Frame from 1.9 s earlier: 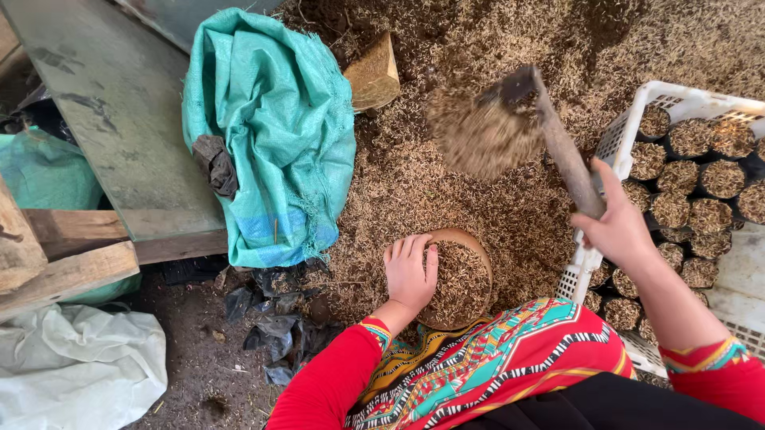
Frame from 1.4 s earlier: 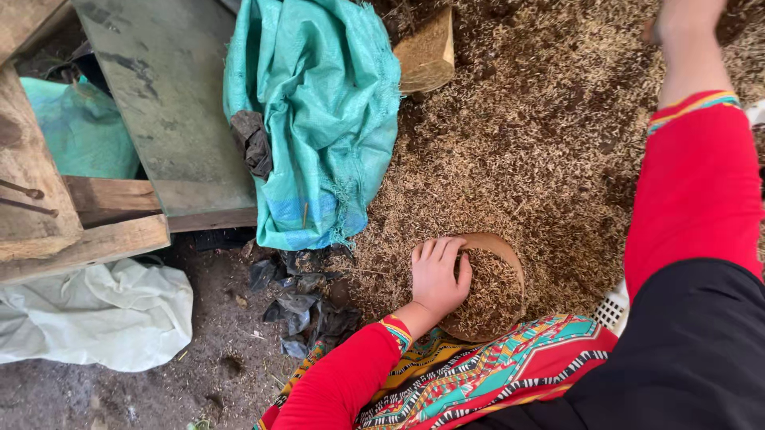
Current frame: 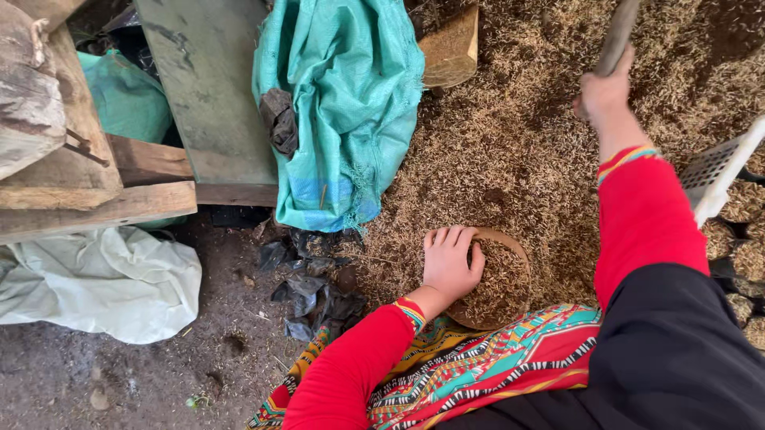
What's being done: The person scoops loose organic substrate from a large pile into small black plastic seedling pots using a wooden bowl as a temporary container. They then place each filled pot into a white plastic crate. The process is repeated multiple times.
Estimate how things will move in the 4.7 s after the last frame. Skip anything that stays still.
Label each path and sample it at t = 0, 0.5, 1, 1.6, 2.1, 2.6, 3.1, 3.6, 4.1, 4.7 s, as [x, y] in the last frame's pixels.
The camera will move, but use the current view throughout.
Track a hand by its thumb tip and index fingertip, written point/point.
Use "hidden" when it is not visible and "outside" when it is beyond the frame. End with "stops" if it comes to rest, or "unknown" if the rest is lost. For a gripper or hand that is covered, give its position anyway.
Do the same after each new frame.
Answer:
small hoe with wooden handle: [623, 21] [580, 199] [741, 34] [578, 187] [673, 65] [554, 135] [633, 116] [539, 197] [742, 86] [610, 203]
left hand: [477, 248]/[475, 232] [480, 246]/[472, 218] [483, 237]/[475, 211] [486, 238]/[470, 210] [482, 239]/[467, 214] [484, 239]/[472, 213] [483, 236]/[468, 211] [482, 234]/[460, 205] [485, 232]/[467, 205] [485, 231]/[467, 204]
right hand: [583, 82]/[639, 37] [601, 275]/[617, 213] [665, 93]/[747, 54] [581, 239]/[604, 177] [622, 106]/[675, 66] [556, 189]/[574, 133] [623, 185]/[651, 120] [568, 235]/[555, 179] [679, 156]/[737, 100] [604, 270]/[630, 212]

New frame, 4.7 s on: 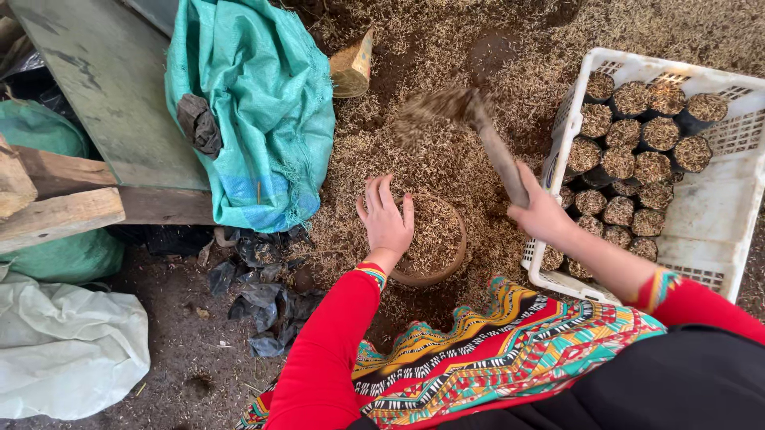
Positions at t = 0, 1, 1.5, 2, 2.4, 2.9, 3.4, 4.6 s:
small hoe with wooden handle: [490, 137] [484, 166] [548, 66] [430, 138] [496, 129] [530, 86] [510, 98] [510, 98]
left hand: [408, 195]/[389, 175] [408, 195]/[388, 177] [357, 162]/[332, 162] [354, 152]/[334, 157] [377, 146]/[391, 134] [356, 170]/[343, 178] [285, 329]/[270, 347] [284, 300]/[290, 298]
right hand: [514, 210]/[522, 157] [523, 226]/[516, 169] [536, 138]/[558, 93] [464, 177]/[460, 135] [542, 204]/[542, 153] [510, 144]/[533, 119] [537, 263]/[525, 253] [588, 314]/[574, 291]

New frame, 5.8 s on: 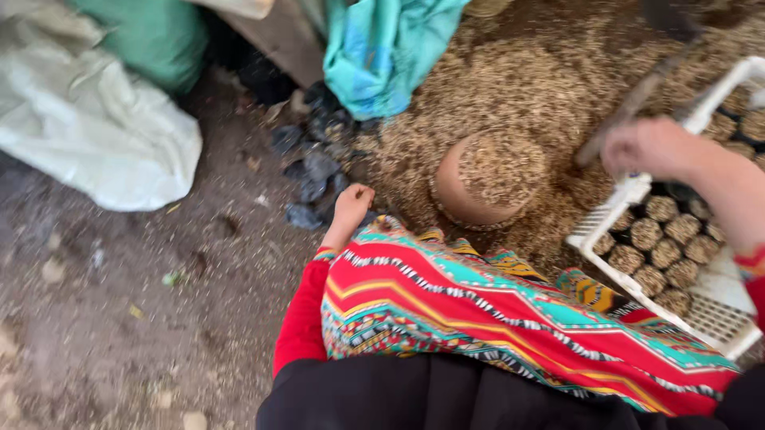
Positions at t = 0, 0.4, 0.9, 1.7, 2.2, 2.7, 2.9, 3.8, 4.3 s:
small black plastic seedling bag: [320, 165] [311, 166] [350, 118] [491, 117] [533, 99] [536, 107] [532, 111] [530, 155] [533, 156]
left hand: [369, 188]/[370, 189] [339, 182]/[333, 157] [368, 119]/[356, 111] [491, 129]/[486, 105] [513, 98]/[516, 105] [535, 117]/[517, 94] [536, 115]/[533, 79] [525, 140]/[530, 141] [528, 155]/[532, 146]
right hand: [614, 163]/[614, 161] [651, 294]/[651, 291] [661, 228]/[656, 209] [574, 110]/[587, 95] [547, 122]/[561, 79] [550, 106]/[546, 107] [541, 106]/[543, 110] [543, 133]/[565, 108] [547, 108]/[555, 87]

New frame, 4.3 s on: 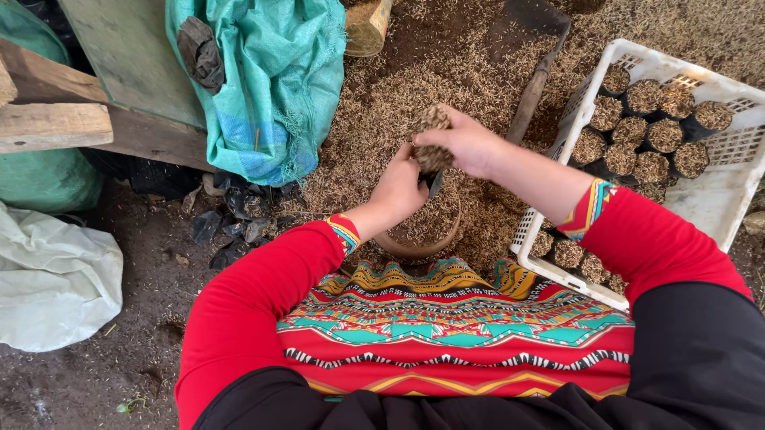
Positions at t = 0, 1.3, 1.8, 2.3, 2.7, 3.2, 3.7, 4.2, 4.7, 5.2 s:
small black plastic seedling bag: [430, 182] [426, 175] [426, 179] [429, 175] [423, 176] [415, 177] [422, 179] [417, 180] [416, 180] [409, 180]
left hand: [421, 186]/[423, 175] [417, 183]/[421, 165] [413, 176]/[419, 172] [415, 182]/[423, 163] [413, 185]/[414, 168] [412, 187]/[413, 169] [412, 178]/[416, 168] [413, 185]/[413, 172] [411, 184]/[412, 163] [408, 187]/[413, 165]
right hand: [420, 142]/[426, 116] [425, 161]/[423, 151] [357, 137]/[332, 109] [428, 157]/[431, 129] [419, 154]/[415, 139] [442, 190]/[427, 179] [435, 150]/[443, 131] [426, 165]/[419, 143] [446, 182]/[430, 170] [438, 188]/[425, 185]

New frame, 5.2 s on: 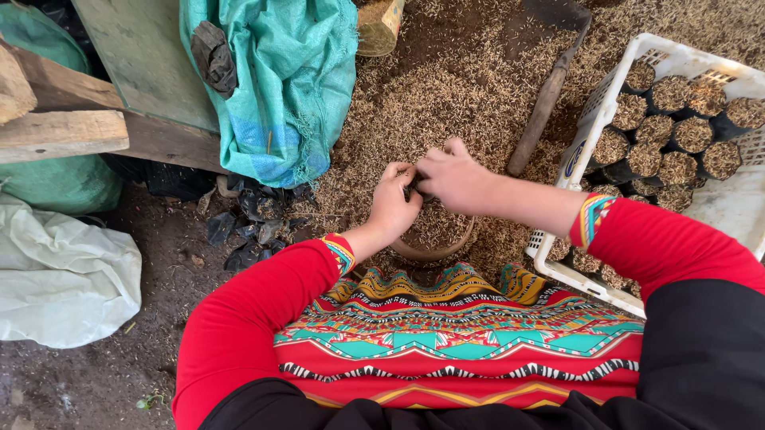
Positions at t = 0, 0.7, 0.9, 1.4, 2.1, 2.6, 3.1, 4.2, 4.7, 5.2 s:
left hand: [414, 194]/[419, 171] [415, 184]/[420, 179] [411, 186]/[424, 178] [405, 186]/[409, 172] [411, 183]/[417, 175] [407, 185]/[413, 169] [403, 188]/[410, 170] [407, 190]/[410, 205] [407, 189]/[411, 203] [408, 190]/[401, 201]
right hand: [444, 195]/[431, 192] [440, 156]/[455, 135] [441, 161]/[440, 147] [438, 191]/[417, 175] [461, 215]/[447, 195] [432, 184]/[418, 167] [437, 188]/[423, 186] [429, 193]/[412, 183] [434, 198]/[417, 190] [453, 196]/[442, 175]

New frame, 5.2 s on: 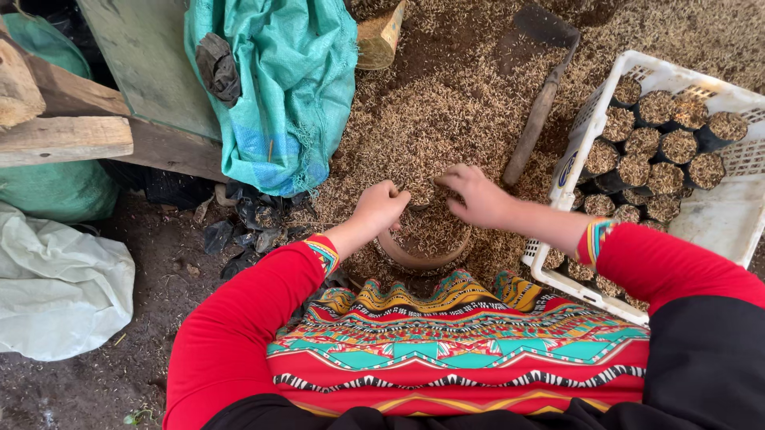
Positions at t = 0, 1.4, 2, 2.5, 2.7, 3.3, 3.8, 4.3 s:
right hand: [450, 201]/[439, 180] [424, 187]/[410, 180] [434, 201]/[414, 192] [420, 182]/[410, 172] [429, 196]/[410, 186] [426, 192]/[412, 188] [426, 159]/[426, 155] [418, 213]/[411, 201]

